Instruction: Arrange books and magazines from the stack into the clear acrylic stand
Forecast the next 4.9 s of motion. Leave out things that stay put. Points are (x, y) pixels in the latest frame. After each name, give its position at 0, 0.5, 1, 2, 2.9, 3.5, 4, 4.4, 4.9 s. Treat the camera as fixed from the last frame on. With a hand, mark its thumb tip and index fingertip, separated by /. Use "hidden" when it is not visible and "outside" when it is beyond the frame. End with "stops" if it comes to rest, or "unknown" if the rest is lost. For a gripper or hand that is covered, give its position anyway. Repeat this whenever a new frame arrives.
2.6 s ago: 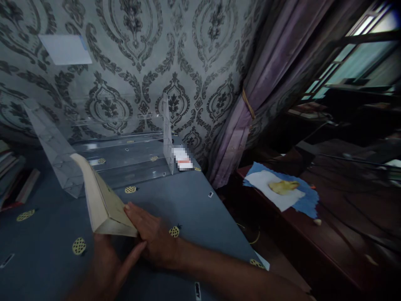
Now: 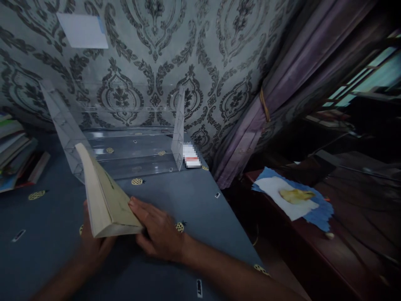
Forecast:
cream and green paperback book: (108, 199) (92, 208) (106, 195) (154, 160) (145, 127) (146, 136) (149, 141) (150, 139) (154, 113)
right hand: (136, 233)/(124, 202) (137, 232)/(121, 207) (141, 215)/(136, 192) (165, 178)/(167, 164) (161, 133)/(160, 133) (165, 135)/(164, 138) (170, 134)/(172, 142) (171, 131)/(169, 134) (179, 111)/(176, 116)

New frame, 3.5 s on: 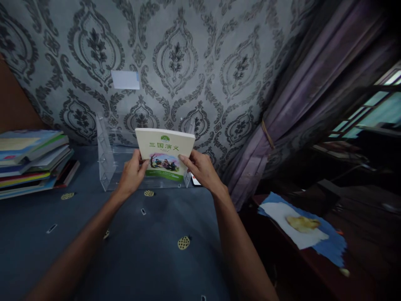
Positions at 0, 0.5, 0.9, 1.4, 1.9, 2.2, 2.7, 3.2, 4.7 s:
cream and green paperback book: (164, 155) (166, 158) (167, 157) (174, 139) (186, 105) (178, 128) (174, 135) (198, 29) (185, 79)
left hand: (149, 161)/(147, 158) (148, 159)/(148, 156) (153, 160)/(145, 158) (153, 144)/(146, 137) (163, 112)/(153, 95) (159, 132)/(154, 122) (156, 136)/(150, 129) (165, 49)/(154, 11) (166, 81)/(159, 68)
right hand: (180, 155)/(178, 157) (183, 155)/(184, 161) (185, 153)/(182, 154) (192, 140)/(190, 142) (211, 107)/(205, 110) (197, 128)/(195, 134) (193, 136)/(192, 140) (233, 44)/(223, 37) (204, 79)/(200, 79)

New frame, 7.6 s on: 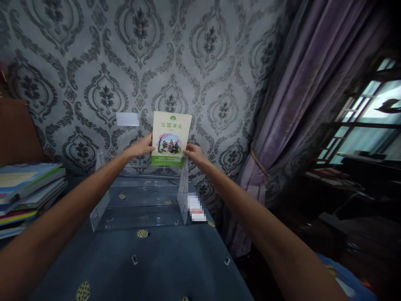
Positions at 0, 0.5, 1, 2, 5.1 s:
right hand: (183, 152)/(181, 149) (184, 150)/(183, 149) (190, 150)/(190, 147) (183, 147)/(180, 147) (187, 145)/(185, 148)

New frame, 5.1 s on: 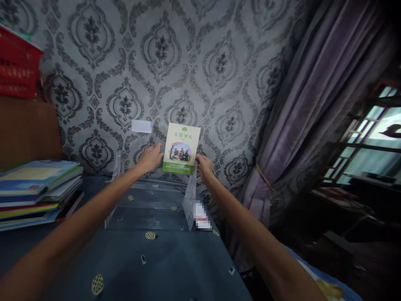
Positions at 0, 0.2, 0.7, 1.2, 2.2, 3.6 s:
thin glossy blue booklet: (34, 173) (34, 173) (23, 175) (29, 176) (28, 182) hidden
left hand: (161, 154)/(162, 149) (147, 172)/(152, 166) (56, 187)/(53, 173) (24, 189)/(36, 180) (10, 202)/(27, 186) unknown
right hand: (197, 154)/(194, 157) (198, 168)/(196, 166) (137, 252)/(134, 255) (136, 257)/(134, 262) (138, 260)/(133, 263) (137, 261)/(131, 265)

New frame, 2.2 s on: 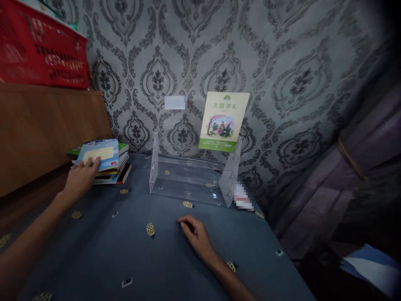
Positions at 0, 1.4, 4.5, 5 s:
thin glossy blue booklet: (98, 155) hidden (183, 256) (189, 257)
right hand: (180, 222)/(176, 224) (180, 223)/(175, 224) (186, 270)/(180, 250) (191, 259)/(187, 243)

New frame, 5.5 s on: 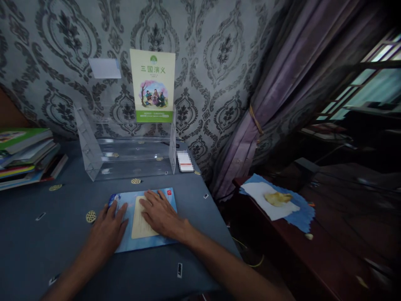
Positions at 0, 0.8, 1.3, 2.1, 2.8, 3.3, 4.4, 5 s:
thin glossy blue booklet: (141, 220) (144, 221) (147, 219) (147, 220) (148, 218) (150, 224) (150, 231) (153, 231)
left hand: (123, 218)/(125, 205) (125, 200)/(127, 195) (127, 200)/(127, 196) (127, 200)/(127, 194) (137, 204)/(138, 194) (126, 214)/(130, 200) (124, 220)/(125, 213) (125, 220)/(127, 208)
right hand: (142, 213)/(138, 203) (135, 210)/(133, 200) (137, 210)/(134, 198) (159, 205)/(161, 190) (160, 205)/(162, 190) (162, 214)/(167, 197) (120, 212)/(110, 203) (148, 194)/(143, 187)

